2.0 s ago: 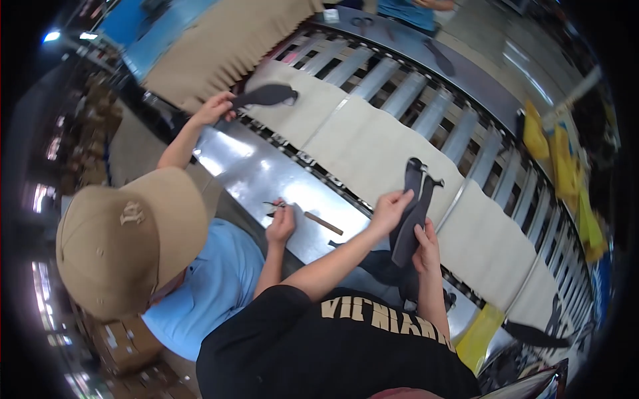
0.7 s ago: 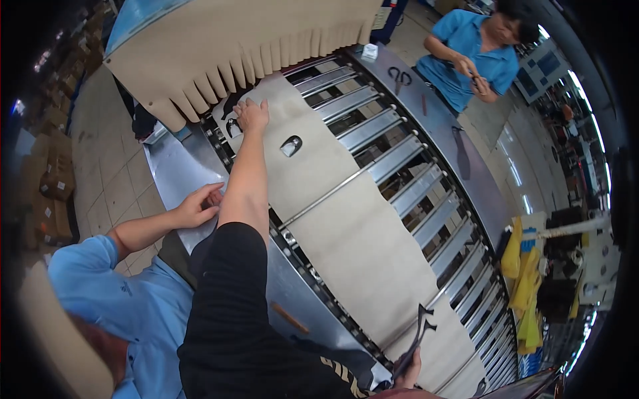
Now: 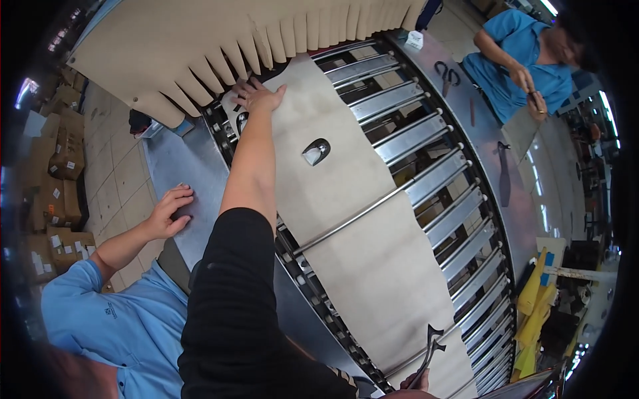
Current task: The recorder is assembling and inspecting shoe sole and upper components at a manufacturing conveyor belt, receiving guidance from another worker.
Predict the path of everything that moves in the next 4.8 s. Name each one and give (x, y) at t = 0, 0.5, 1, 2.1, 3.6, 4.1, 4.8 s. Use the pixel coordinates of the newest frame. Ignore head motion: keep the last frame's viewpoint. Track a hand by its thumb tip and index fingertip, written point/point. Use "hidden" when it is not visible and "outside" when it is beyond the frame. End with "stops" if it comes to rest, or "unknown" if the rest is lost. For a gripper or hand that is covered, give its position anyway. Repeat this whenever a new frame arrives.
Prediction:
pair of dark heeled shoe soles: (424, 361) (401, 389) (379, 398) outside (379, 382) (389, 380) (441, 380)
left hand: (284, 88)/(250, 77) (421, 273)/(422, 257) outside outside outside/(406, 386) (399, 397)/(404, 378) outside/(371, 391)
right hand: (432, 369)/(418, 377) outside/(411, 396) outside outside outside outside outside

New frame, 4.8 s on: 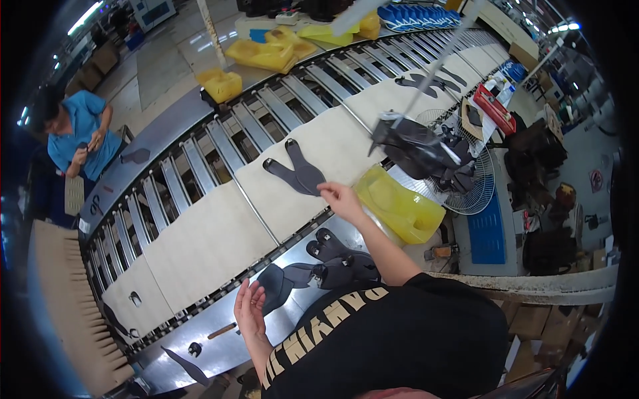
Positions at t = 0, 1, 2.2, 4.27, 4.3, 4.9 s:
pair of dark heeled shoe soles: (298, 172) (328, 160) stops
stack of dark heeled shoe soles: (419, 84) (419, 84) (419, 84) (435, 88) (435, 88) (445, 77)
left hand: (246, 290)/(247, 281) (344, 287)/(345, 271) (519, 326)/(504, 285) (364, 331)/(330, 309) (374, 354)/(336, 334) (501, 352)/(490, 327)
right hand: (323, 194)/(321, 189) (375, 300)/(371, 293) (510, 218)/(506, 211) (441, 90)/(441, 83) (441, 90)/(441, 84) (453, 78)/(447, 73)

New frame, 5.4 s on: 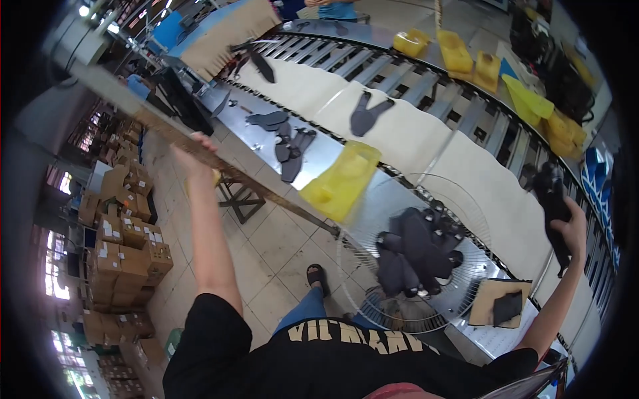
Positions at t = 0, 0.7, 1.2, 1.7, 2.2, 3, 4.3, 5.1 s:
stack of dark heeled shoe soles: (554, 207) (200, 206) (192, 158) (218, 114) (241, 79) (249, 78) (248, 76) (243, 80)
single dark heeled shoe sole: hidden hidden hidden hidden (250, 102) (286, 74) (265, 82) (258, 88)
left hand: (172, 139)/(198, 139) (189, 142)/(205, 130) (183, 146)/(199, 142) (222, 106)/(236, 104) (250, 71)/(261, 72) (258, 71)/(269, 73) (258, 76)/(267, 80) (260, 81)/(258, 86)
right hand: (557, 225)/(562, 202) (216, 224)/(223, 212) (192, 150)/(197, 152) (230, 125)/(238, 123) (246, 117)/(265, 105) (280, 80)/(288, 73) (270, 73)/(273, 74) (262, 79)/(263, 79)

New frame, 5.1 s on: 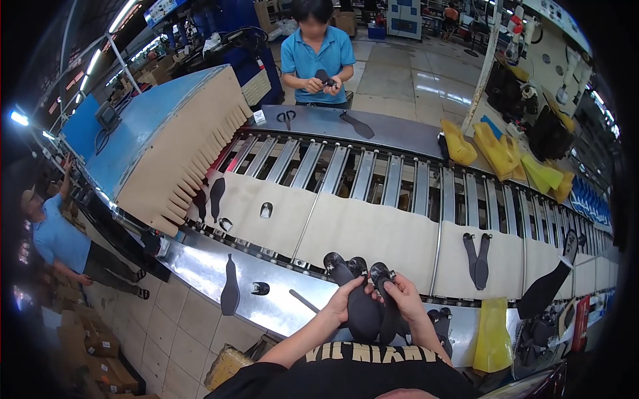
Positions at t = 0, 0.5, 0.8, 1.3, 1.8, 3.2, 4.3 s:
stack of dark heeled shoe soles: (357, 297) (356, 297) (352, 297) (353, 294) (351, 293) (345, 289) (278, 263)
single dark heeled shoe sole: (387, 302) (386, 302) (386, 300) (385, 297) (383, 296) (374, 302) (301, 278)
left hand: (362, 277)/(367, 290) (361, 283)/(369, 285) (352, 274)/(360, 284) (360, 283)/(366, 286) (357, 279)/(365, 285) (353, 280)/(360, 270) (292, 261)/(301, 252)
right hand: (386, 284)/(378, 279) (383, 281)/(376, 276) (384, 279)/(379, 277) (383, 276)/(380, 275) (379, 279)/(375, 272) (367, 288)/(366, 273) (310, 277)/(297, 261)

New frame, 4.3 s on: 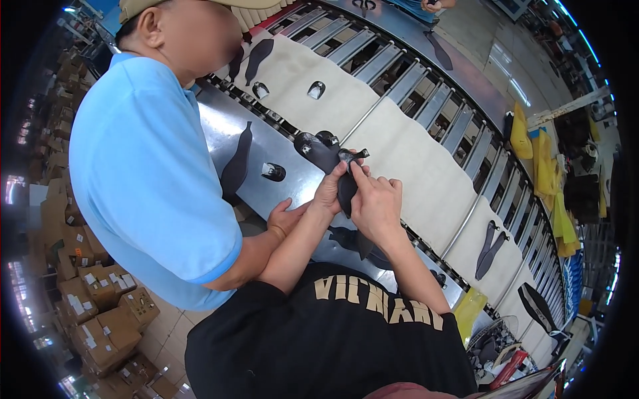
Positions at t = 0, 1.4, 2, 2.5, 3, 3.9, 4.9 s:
stack of dark heeled shoe soles: (323, 158) (327, 159) (330, 174) (333, 214) (329, 216) (292, 201) (285, 206)
single dark heeled shoe sole: (348, 188) (355, 188) (362, 201) (363, 260) (358, 262) (322, 227) (311, 219)
left hand: (344, 163)/(354, 155) (348, 163)/(361, 156) (353, 176)/(372, 169) (342, 219)/(369, 219) (345, 233)/(362, 223) (312, 202)/(320, 192) (290, 197)/(301, 195)
right hand: (363, 193)/(356, 166) (358, 199)/(358, 167) (362, 214)/(360, 183) (369, 243)/(379, 241) (368, 257)/(379, 255) (315, 209)/(313, 198) (290, 201)/(287, 193)

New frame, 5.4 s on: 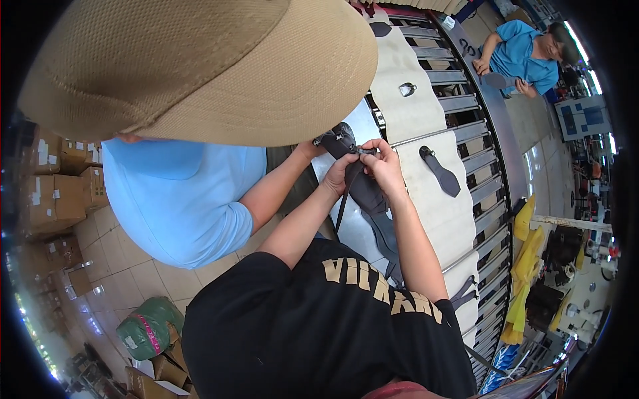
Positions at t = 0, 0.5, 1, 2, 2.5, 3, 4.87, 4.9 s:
stack of dark heeled shoe soles: (349, 160) (350, 184) (351, 181) (353, 176) (355, 170) (356, 168) (348, 177) (349, 177)
single dark heeled shoe sole: (369, 185) (375, 164) (372, 161) (371, 175) (374, 172) (376, 172) (383, 172) (384, 172)
left hand: (358, 156)/(367, 159) (362, 166)/(373, 171) unknown
right hand: (363, 157)/(364, 148) (372, 157)/(380, 133) (369, 152)/(378, 128) (371, 147)/(380, 127) (369, 143)/(376, 120) (371, 141)/(376, 119) (381, 146)/(385, 122) (381, 146)/(385, 123)

